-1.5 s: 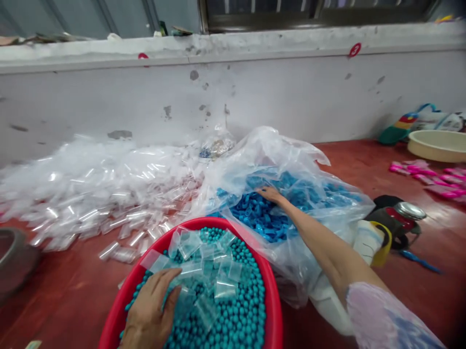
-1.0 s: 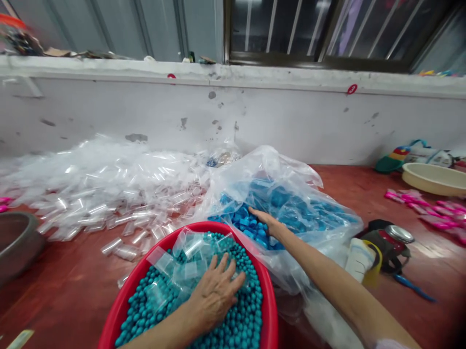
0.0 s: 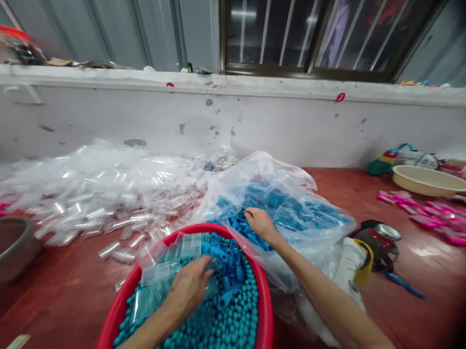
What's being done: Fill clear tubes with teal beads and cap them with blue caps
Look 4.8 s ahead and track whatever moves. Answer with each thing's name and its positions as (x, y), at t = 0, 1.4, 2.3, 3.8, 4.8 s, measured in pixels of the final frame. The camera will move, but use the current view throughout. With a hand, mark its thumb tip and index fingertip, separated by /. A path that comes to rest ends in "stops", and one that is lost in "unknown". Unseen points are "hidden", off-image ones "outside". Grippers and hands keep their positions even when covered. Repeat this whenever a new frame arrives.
bunch of empty clear tubes: (169, 273) (177, 288) (183, 283) (165, 278) (165, 278)
left hand: (209, 270)/(214, 265) (191, 281)/(197, 278) unknown
right hand: (242, 218)/(238, 218) (201, 270)/(195, 263) (200, 258)/(195, 241) (202, 296)/(195, 290) (219, 297)/(217, 289)

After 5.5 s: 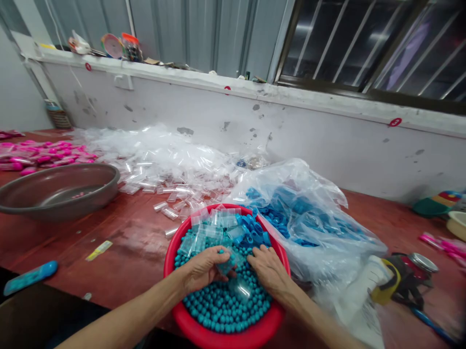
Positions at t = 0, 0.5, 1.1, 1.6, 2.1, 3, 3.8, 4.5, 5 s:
clear tube of teal beads: (226, 264) (225, 259) (228, 267) (228, 266) (227, 266) (221, 267) (219, 266) (152, 251) (159, 228)
blue cap: hidden (254, 237) (232, 250) (232, 251) (232, 252) (225, 255) (221, 255) (157, 245) (162, 221)
clear tube of teal beads: hidden hidden hidden hidden hidden hidden hidden (210, 271) (220, 256)
left hand: (233, 255)/(232, 256) (231, 251)/(230, 253) (235, 263)/(236, 251) (234, 261)/(233, 247) (233, 264)/(234, 246) (232, 256)/(230, 250) (231, 255)/(233, 254) (157, 237)/(155, 225) (222, 280)/(227, 276)
right hand: (253, 263)/(250, 268) (248, 243)/(242, 239) (236, 249)/(230, 252) (236, 249)/(232, 256) (236, 249)/(231, 257) (239, 252)/(235, 240) (213, 286)/(221, 249) (237, 271)/(233, 258) (245, 260)/(241, 256)

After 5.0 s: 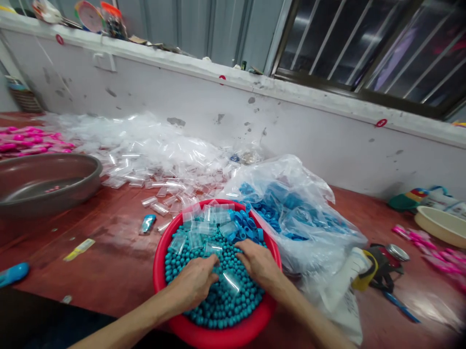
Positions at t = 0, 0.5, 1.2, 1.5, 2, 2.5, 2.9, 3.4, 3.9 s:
clear tube of teal beads: (213, 252) (217, 253) (223, 253) (223, 255) (222, 255) (222, 259) stops
blue cap: hidden hidden (231, 244) (228, 244) (227, 245) (227, 249) (225, 251) (226, 248) (222, 251)
left hand: (215, 276)/(220, 272) (239, 254)/(238, 252) (232, 252)/(229, 251) (229, 248)/(227, 252) (228, 249)/(228, 239) (232, 253)/(231, 245) (228, 254)/(228, 248) (230, 253)/(230, 246) (232, 254)/(234, 245)
right hand: (238, 256)/(233, 251) (242, 253)/(242, 254) (236, 246)/(229, 242) (234, 246)/(227, 252) (233, 248)/(225, 255) (235, 254)/(227, 264) (233, 255)/(227, 264) (237, 248)/(232, 229) (214, 281)/(220, 234)

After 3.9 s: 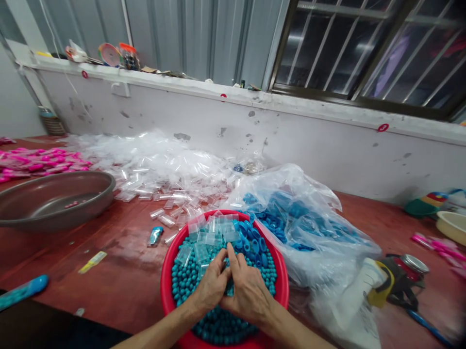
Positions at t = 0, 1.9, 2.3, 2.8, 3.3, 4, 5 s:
clear tube of teal beads: (227, 274) (140, 240) stops
blue cap: (227, 262) (135, 239) stops
right hand: (220, 293)/(225, 245) (243, 266)/(238, 264) (256, 258)/(248, 254) (239, 270)/(233, 263) (245, 270)/(239, 252) (250, 276)/(246, 277) (235, 268)/(227, 266)

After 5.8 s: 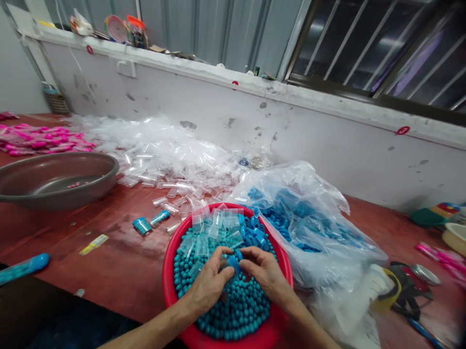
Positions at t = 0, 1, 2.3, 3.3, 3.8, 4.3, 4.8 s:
clear tube of teal beads: (229, 272) (183, 248) (134, 269) stops
blue cap: (233, 262) (189, 241) (140, 274) stops
clear tube of teal beads: hidden (202, 274) hidden (229, 274) (227, 277) stops
blue cap: hidden hidden hidden hidden (244, 249) (232, 262) (232, 263)
left hand: (235, 266)/(235, 254) (190, 248)/(192, 237) (251, 266)/(253, 268) (238, 267)/(235, 268) (235, 269)/(235, 267) (237, 273)/(236, 270) (237, 268)/(235, 254)
right hand: (240, 264)/(236, 253) (240, 275)/(237, 258) (252, 274)/(244, 272) (247, 259)/(243, 264) (246, 261)/(243, 265) (239, 264)/(236, 270) (241, 270)/(229, 273)

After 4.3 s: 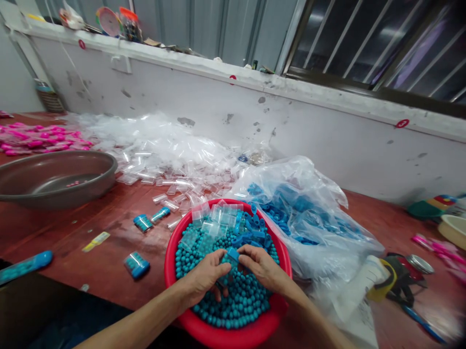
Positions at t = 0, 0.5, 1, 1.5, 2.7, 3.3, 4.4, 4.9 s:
clear tube of teal beads: (226, 270) (227, 269) (229, 272) (230, 271) (229, 270) (227, 270) hidden (86, 280)
blue cap: (232, 255) (232, 257) (235, 262) (237, 261) (234, 257) (230, 259) hidden (95, 264)
clear tube of teal beads: hidden hidden hidden hidden hidden hidden (226, 259) (225, 273)
left hand: (237, 265)/(236, 263) (237, 261)/(235, 247) (240, 269)/(238, 252) (235, 282)/(239, 252) (237, 264)/(238, 251) (236, 268)/(240, 254) unknown
right hand: (239, 257)/(236, 263) (240, 262)/(230, 265) (242, 266)/(232, 273) (243, 268)/(239, 278) (245, 255)/(240, 239) (218, 293)/(230, 244) (234, 264)/(229, 254) (228, 282)/(228, 284)

